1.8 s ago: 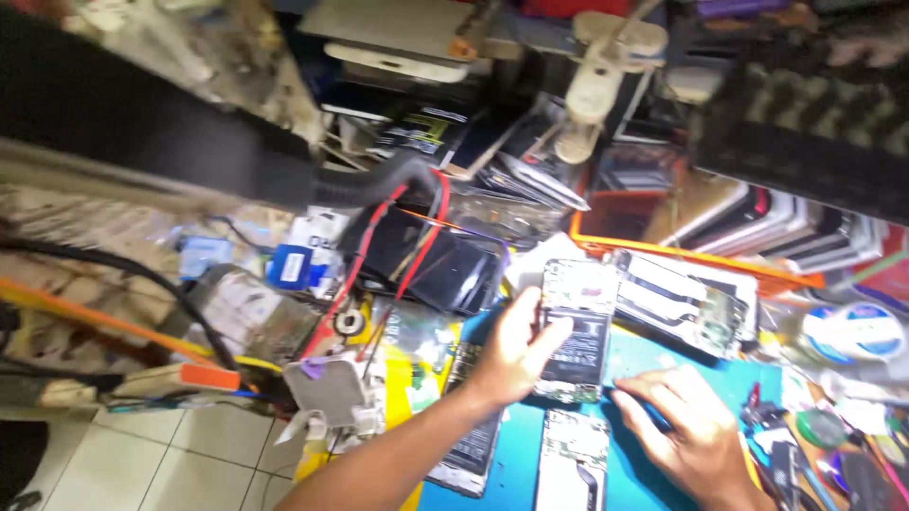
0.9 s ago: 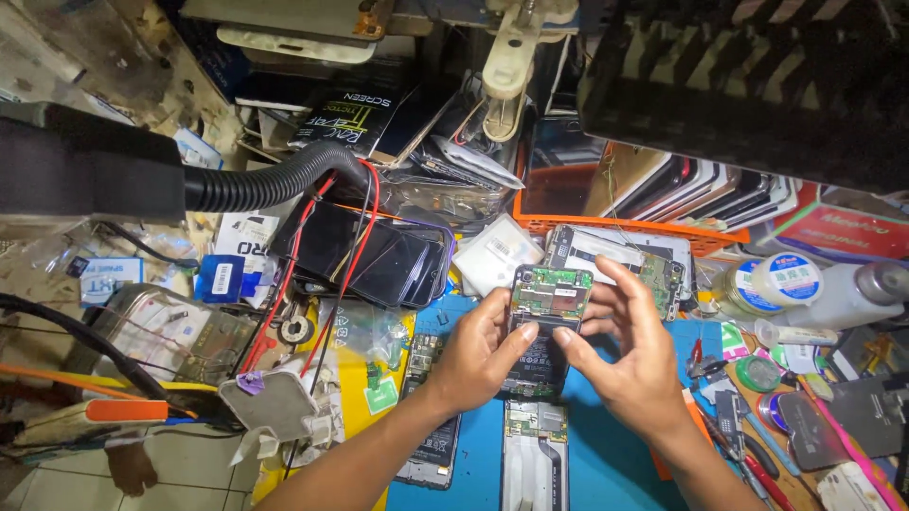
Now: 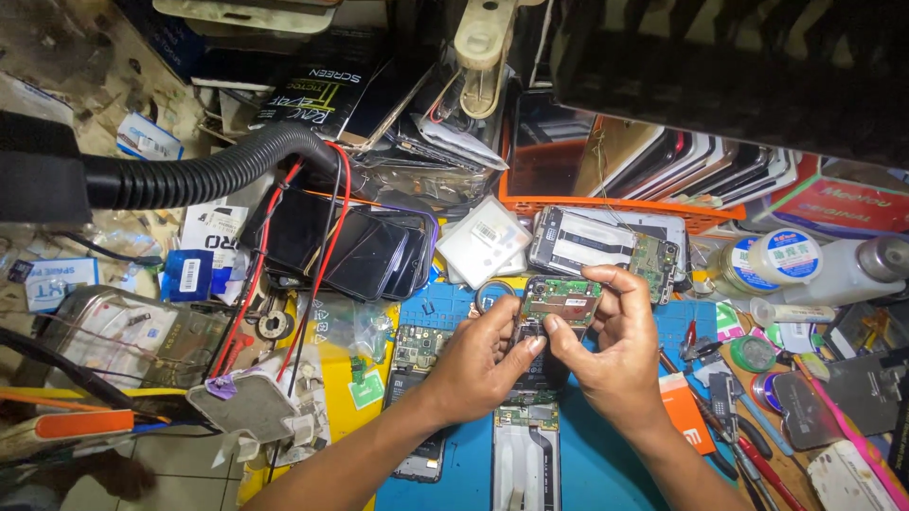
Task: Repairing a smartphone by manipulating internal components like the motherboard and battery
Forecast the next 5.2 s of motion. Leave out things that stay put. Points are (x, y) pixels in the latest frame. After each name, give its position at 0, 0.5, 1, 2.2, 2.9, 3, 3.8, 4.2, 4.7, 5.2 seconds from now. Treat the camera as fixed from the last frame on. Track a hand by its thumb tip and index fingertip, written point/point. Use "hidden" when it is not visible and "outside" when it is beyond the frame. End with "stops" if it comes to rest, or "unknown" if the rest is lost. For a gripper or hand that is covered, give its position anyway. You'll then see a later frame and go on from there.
opened smartphone with black battery and green motherboard: (548, 341) (512, 301) (511, 301) (523, 321) (530, 325) (530, 325) (512, 304) (514, 309) (513, 305) (496, 294)
left hand: (539, 341)/(530, 337) (507, 296)/(513, 276) (505, 300)/(512, 275) (499, 295)/(532, 275) (516, 305)/(538, 284) (518, 305)/(538, 283) (511, 299)/(515, 276) (503, 297)/(508, 273) (495, 290)/(498, 266) (489, 287)/(490, 257)
right hand: (551, 323)/(586, 278) (573, 319)/(588, 282) (544, 485)/(528, 447) (581, 309)/(598, 261) (568, 325)/(589, 272) (568, 325)/(589, 272) (570, 321)/(582, 277) (569, 321)/(579, 278) (570, 317)/(576, 283) (532, 447)/(537, 384)

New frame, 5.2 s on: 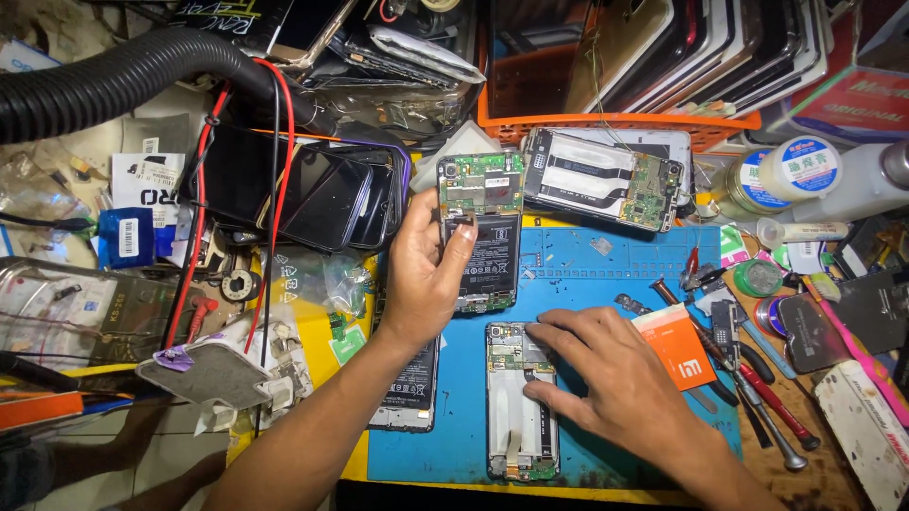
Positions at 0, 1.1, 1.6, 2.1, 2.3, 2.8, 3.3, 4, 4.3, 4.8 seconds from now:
opened smartphone with black battery and green motherboard: (480, 233) (455, 299) (451, 298) (452, 299) (465, 308) (414, 300) stops
precision screwdriver with copper-brown and black handle: (692, 325) (779, 284) (739, 282) (703, 280) (642, 311) (599, 321) (570, 332) (594, 329) (578, 325) (587, 325)
left hand: (471, 226)/(470, 191) (473, 312)/(469, 234) (485, 332)/(446, 229) (473, 332)/(433, 254) (499, 325)/(475, 258) (540, 372)/(531, 334) (537, 371)/(531, 330) (533, 362)/(514, 319) (533, 364)/(517, 322) (523, 350)/(520, 315)
right hand: (526, 391)/(529, 327) (757, 252)/(785, 241) unknown

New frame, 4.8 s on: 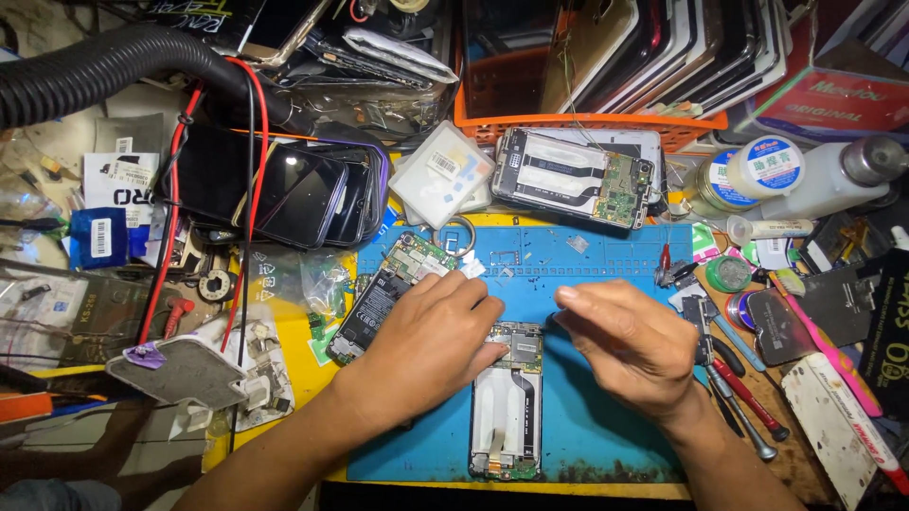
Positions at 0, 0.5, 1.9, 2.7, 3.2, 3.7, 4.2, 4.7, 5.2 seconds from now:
precision screwdriver with copper-brown and black handle: (554, 319) (552, 317) (484, 261) (487, 263) stops
left hand: (498, 347)/(494, 312) (511, 355)/(494, 327) (501, 278)/(512, 267) stops
right hand: (565, 318)/(560, 298) (543, 341)/(559, 298) (534, 276)/(550, 259) (540, 268)/(545, 258) (547, 266)/(548, 258) (541, 273)/(549, 258) (552, 253)/(552, 255) stops

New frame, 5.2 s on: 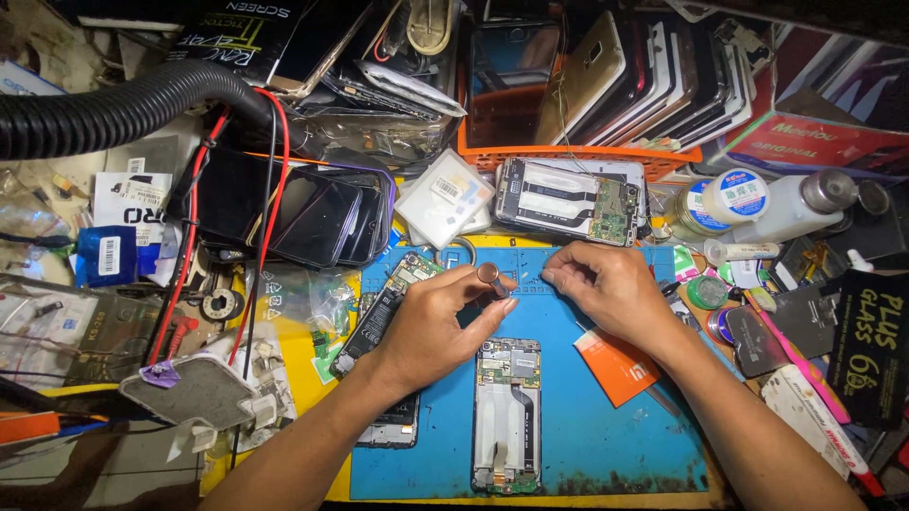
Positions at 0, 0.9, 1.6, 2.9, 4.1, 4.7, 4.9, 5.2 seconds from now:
precision screwdriver with copper-brown and black handle: (496, 282) (579, 316) (605, 280) (657, 297) (538, 331) (504, 334) (509, 333) (525, 333)
left hand: (508, 298)/(515, 285) (501, 387)/(501, 331) (542, 291)/(538, 293) (569, 351)/(586, 338) (497, 320)/(512, 305) (498, 329)/(506, 313) stops
right hand: (553, 272)/(550, 271) (571, 320)/(591, 280) (607, 281)/(654, 251) (661, 278)/(685, 245) (536, 337)/(541, 311) (523, 347)/(502, 323) (529, 339)/(511, 318) (534, 334)/(527, 311)

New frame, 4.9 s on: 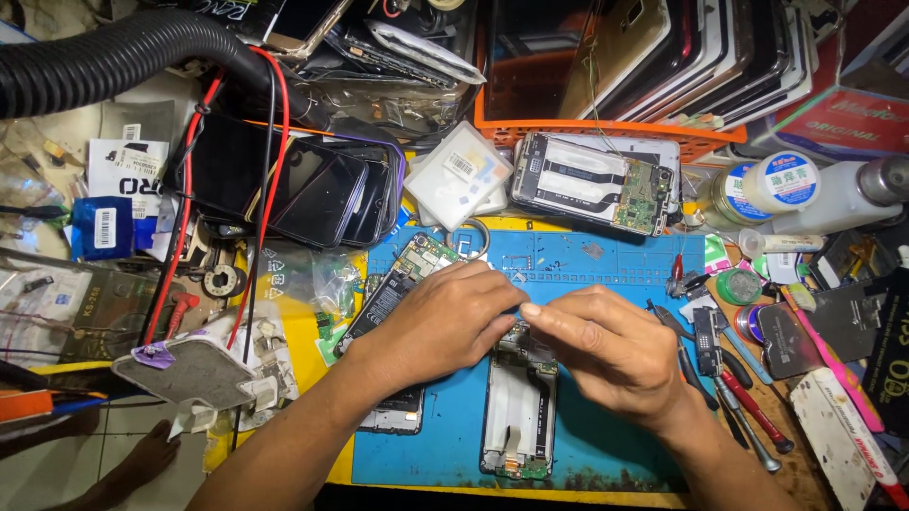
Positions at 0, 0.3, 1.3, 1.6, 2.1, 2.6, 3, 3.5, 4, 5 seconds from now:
precision screwdriver with copper-brown and black handle: (525, 326) (543, 328) (550, 341) (537, 324) (548, 331) (550, 322) (567, 322) (625, 290) (631, 289) (538, 324)
left hand: (511, 320)/(520, 306) (511, 324)/(525, 304) (521, 347)/(520, 320) (520, 348)/(508, 323) (522, 348)/(518, 322) (522, 347)/(509, 325) (524, 345)/(522, 323) (541, 294)/(531, 298) (528, 264)/(524, 263) (497, 313)/(493, 307)
right hand: (546, 334)/(528, 312) (552, 328)/(546, 304) (551, 333)/(560, 306) (558, 340)/(553, 304) (546, 339)/(551, 310) (570, 337)/(561, 303) (577, 323)/(591, 300) (641, 292)/(672, 269) (634, 288)/(666, 264) (543, 334)/(557, 311)

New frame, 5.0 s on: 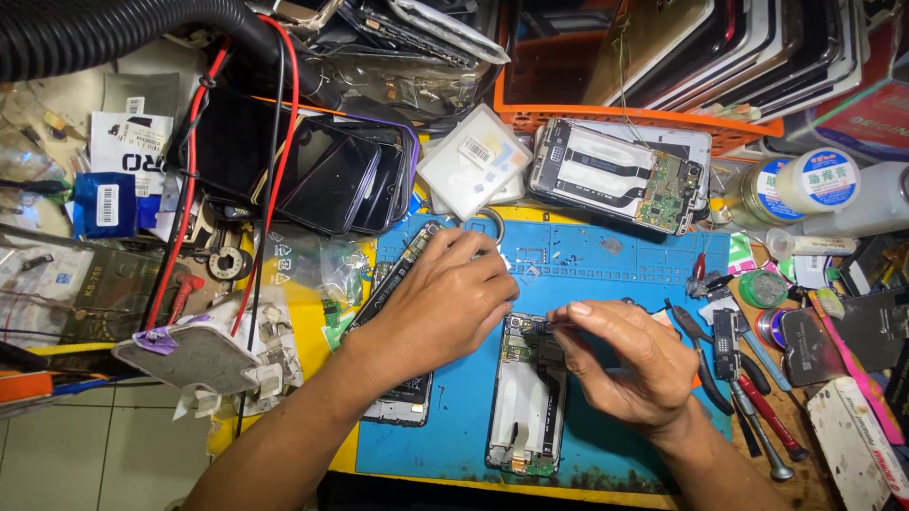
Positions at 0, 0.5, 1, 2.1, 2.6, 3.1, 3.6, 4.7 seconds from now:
precision screwdriver with copper-brown and black handle: (554, 321) (542, 332) (535, 338) (546, 326) (540, 325) (541, 319) (556, 323) (617, 304)
left hand: (510, 306)/(506, 300) (517, 310)/(505, 304) (527, 344)/(551, 337) (484, 305)/(522, 290) (501, 311)/(509, 306) (510, 332)/(513, 315) (515, 342)/(517, 318) (518, 272)/(523, 266)
right hand: (558, 330)/(575, 308) (548, 351)/(557, 328) (546, 357)/(540, 328) (551, 336)/(555, 309) (550, 345)/(551, 310) (554, 342)/(556, 306) (559, 334)/(574, 304) (617, 310)/(653, 274)

